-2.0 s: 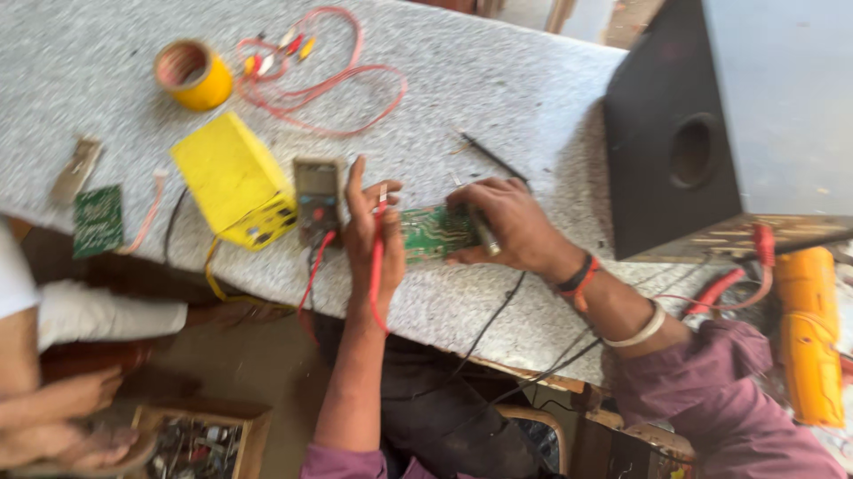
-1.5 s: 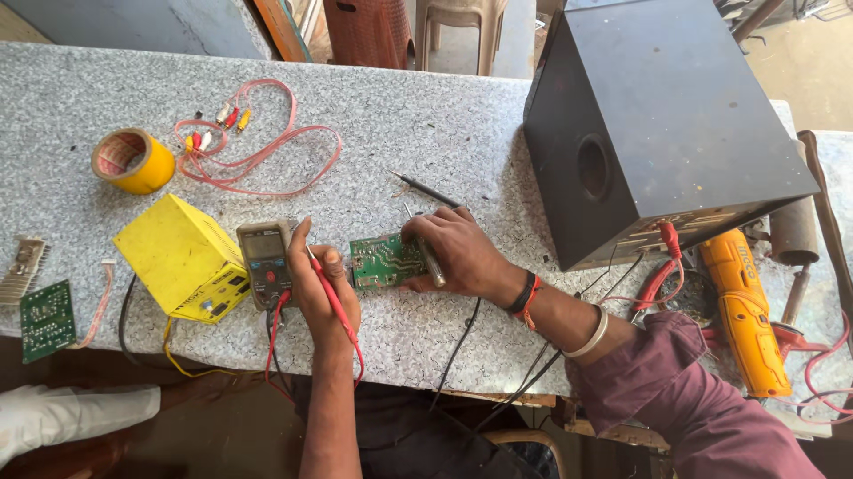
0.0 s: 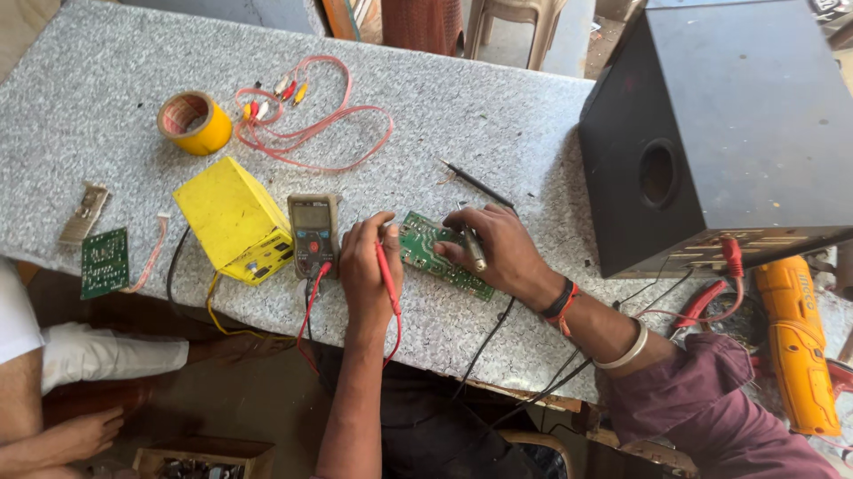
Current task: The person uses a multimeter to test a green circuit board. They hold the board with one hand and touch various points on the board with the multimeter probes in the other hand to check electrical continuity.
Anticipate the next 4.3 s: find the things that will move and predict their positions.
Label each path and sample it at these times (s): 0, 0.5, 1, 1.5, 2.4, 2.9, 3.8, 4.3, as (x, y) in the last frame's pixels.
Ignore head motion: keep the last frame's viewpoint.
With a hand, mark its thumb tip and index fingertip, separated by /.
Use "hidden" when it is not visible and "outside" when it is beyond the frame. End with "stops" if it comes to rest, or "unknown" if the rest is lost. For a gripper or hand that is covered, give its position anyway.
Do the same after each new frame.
long green circuit board: (444, 254) (440, 278) (432, 281) stops
yellowish tester screwdriver: (471, 245) (478, 242) (485, 227) (467, 246) (453, 247) (458, 232) (447, 226) (498, 192)
left hand: (393, 225)/(389, 216) (411, 232)/(405, 218) (403, 232)/(394, 226) stops
right hand: (439, 250)/(449, 225) (449, 235)/(442, 236) (448, 232)/(458, 224) (453, 262)/(440, 247) (454, 244)/(438, 239) (450, 227)/(434, 204) (455, 225)/(453, 219) (474, 204)/(456, 214)

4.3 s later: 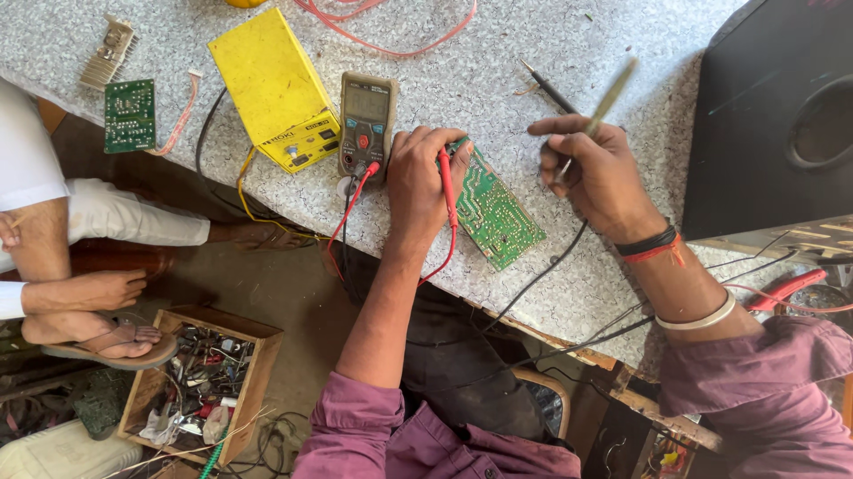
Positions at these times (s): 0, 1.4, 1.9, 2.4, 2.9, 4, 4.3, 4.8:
yellowish tester screwdriver: (596, 117) (594, 131) (556, 176) (554, 172) (554, 174) (556, 178) stops
right hand: (563, 126)/(535, 135) (541, 147)/(537, 133) (512, 190)/(503, 174) (509, 179)/(501, 168) (510, 184)/(502, 174) stops

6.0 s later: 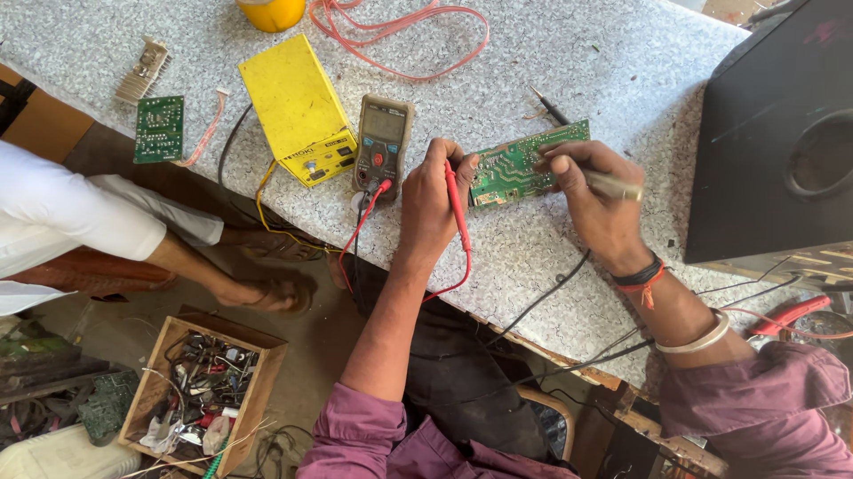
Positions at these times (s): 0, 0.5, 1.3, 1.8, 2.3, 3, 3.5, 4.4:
yellowish tester screwdriver: (597, 180) (589, 186) (567, 179) (555, 192) (561, 195) (573, 187) (571, 181) (573, 179)
right hand: (555, 161)/(549, 159) (613, 158)/(540, 183) (536, 175)/(540, 161) (530, 187)/(530, 170) (537, 187)/(537, 173) (548, 177)/(547, 167) (543, 170)/(549, 162) (544, 170)/(544, 164)

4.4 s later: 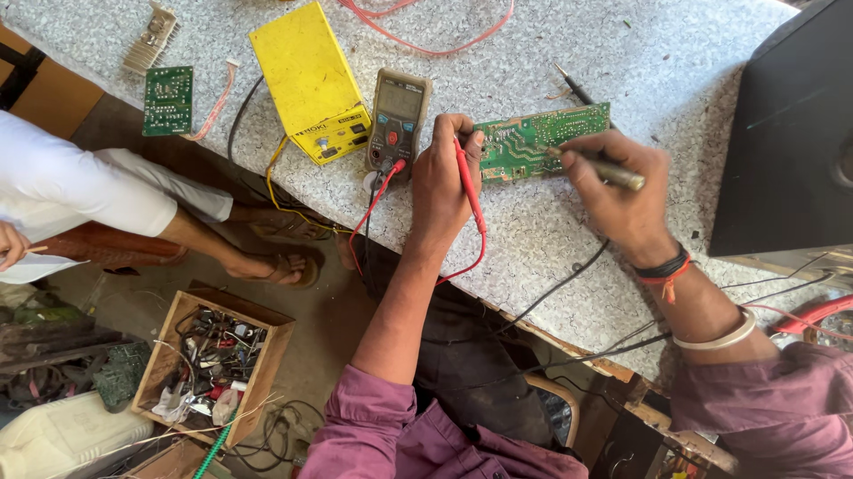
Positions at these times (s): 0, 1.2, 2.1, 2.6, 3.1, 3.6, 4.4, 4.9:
long green circuit board: (544, 144) (546, 145) (542, 155) (536, 164) (535, 166) (538, 171) (543, 173) (535, 195)
yellowish tester screwdriver: (598, 166) (606, 168) (616, 140) (607, 153) (604, 156) (606, 162) (629, 148) (586, 174)
left hand: (481, 133)/(467, 131) (485, 135)/(471, 132) (485, 136)/(471, 134) (485, 136)/(472, 134) (484, 136)/(474, 134) (487, 133)/(477, 130) (487, 133)/(474, 135) (492, 137)/(484, 138)
right hand: (567, 156)/(567, 149) (575, 156)/(577, 153) (582, 133)/(603, 98) (577, 141)/(586, 123) (576, 146)/(580, 131) (580, 150)/(583, 141) (592, 135)/(588, 124) (559, 180)/(551, 163)

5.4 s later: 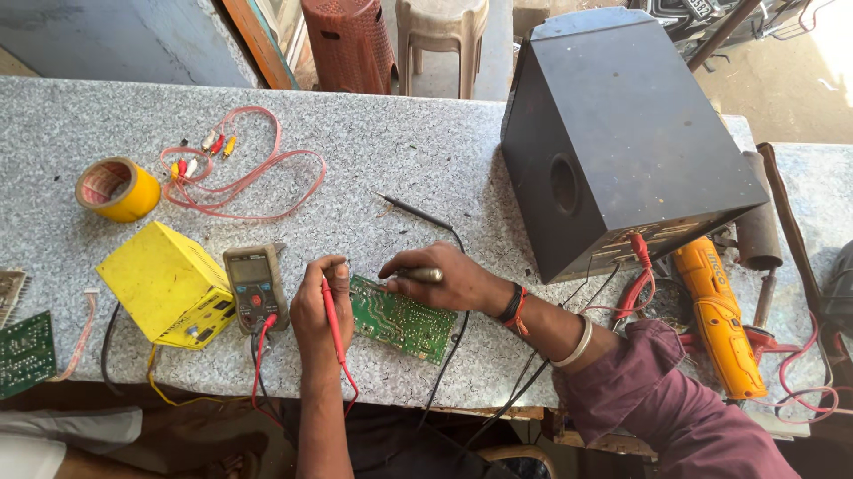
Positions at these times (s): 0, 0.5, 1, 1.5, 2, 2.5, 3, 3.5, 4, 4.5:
long green circuit board: (400, 321) (401, 319) (398, 306) (398, 307) (399, 302) (392, 301) (400, 298) (396, 296) stops
red multimeter probe: (332, 319) (320, 335) (324, 325) (313, 316) (334, 308) (335, 303) (336, 309) (327, 316) (325, 317) (332, 313)
yellowish tester screwdriver: (414, 274) (415, 283) (411, 271) (410, 280) (406, 265) (399, 266) (408, 266) (405, 286) (405, 289) (404, 280)
left hand: (344, 265)/(339, 262) (333, 278)/(338, 249) (338, 275)/(319, 273) (358, 275)/(340, 278) (370, 283)/(362, 263) (359, 292)/(352, 273) (378, 287)/(368, 274) (382, 288)/(361, 295) (380, 288)/(361, 298) (383, 287)/(368, 279)
right hand: (390, 291)/(384, 275) (392, 301)/(385, 282) (386, 291)/(384, 263) (390, 294)/(384, 270) (388, 277)/(383, 252) (381, 274)/(367, 255) (390, 278)/(380, 259) (385, 297)/(372, 270) (391, 301)/(374, 274) (385, 283)/(374, 265)

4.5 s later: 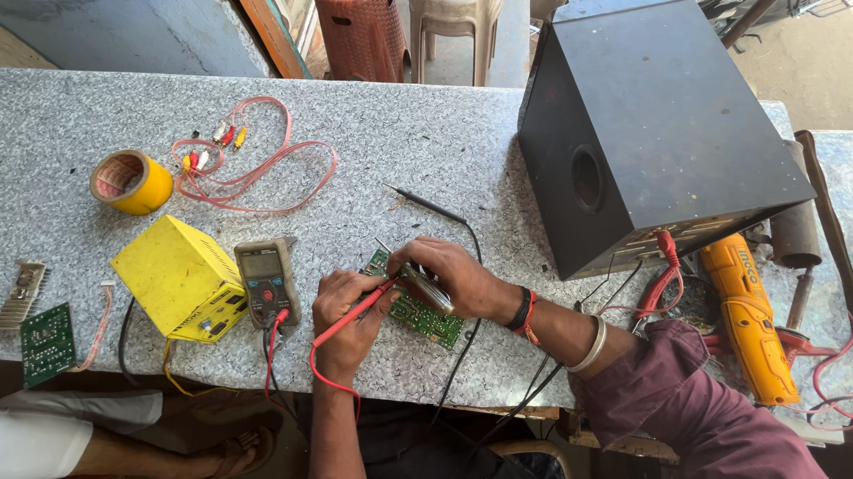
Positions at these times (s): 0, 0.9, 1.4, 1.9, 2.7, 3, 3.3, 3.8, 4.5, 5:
long green circuit board: (411, 299) (412, 300) (401, 307) (383, 316) stops
red multimeter probe: (349, 317) (336, 305) (340, 300) (347, 294) (352, 299) (354, 298) stops
yellowish tester screwdriver: (422, 283) (460, 224) (442, 246) (446, 234) (443, 248) stops
left hand: (400, 291)/(385, 282) (366, 276)/(354, 278) (366, 276)/(357, 274) (373, 278)/(364, 266) (384, 278)/(376, 257) stops
right hand: (402, 286)/(392, 268) (433, 219)/(417, 237) (418, 252)/(407, 257) (425, 238)/(414, 243) (415, 268)/(405, 260) (414, 270)/(406, 263) (415, 260)/(407, 254) (413, 269)/(406, 261) stops

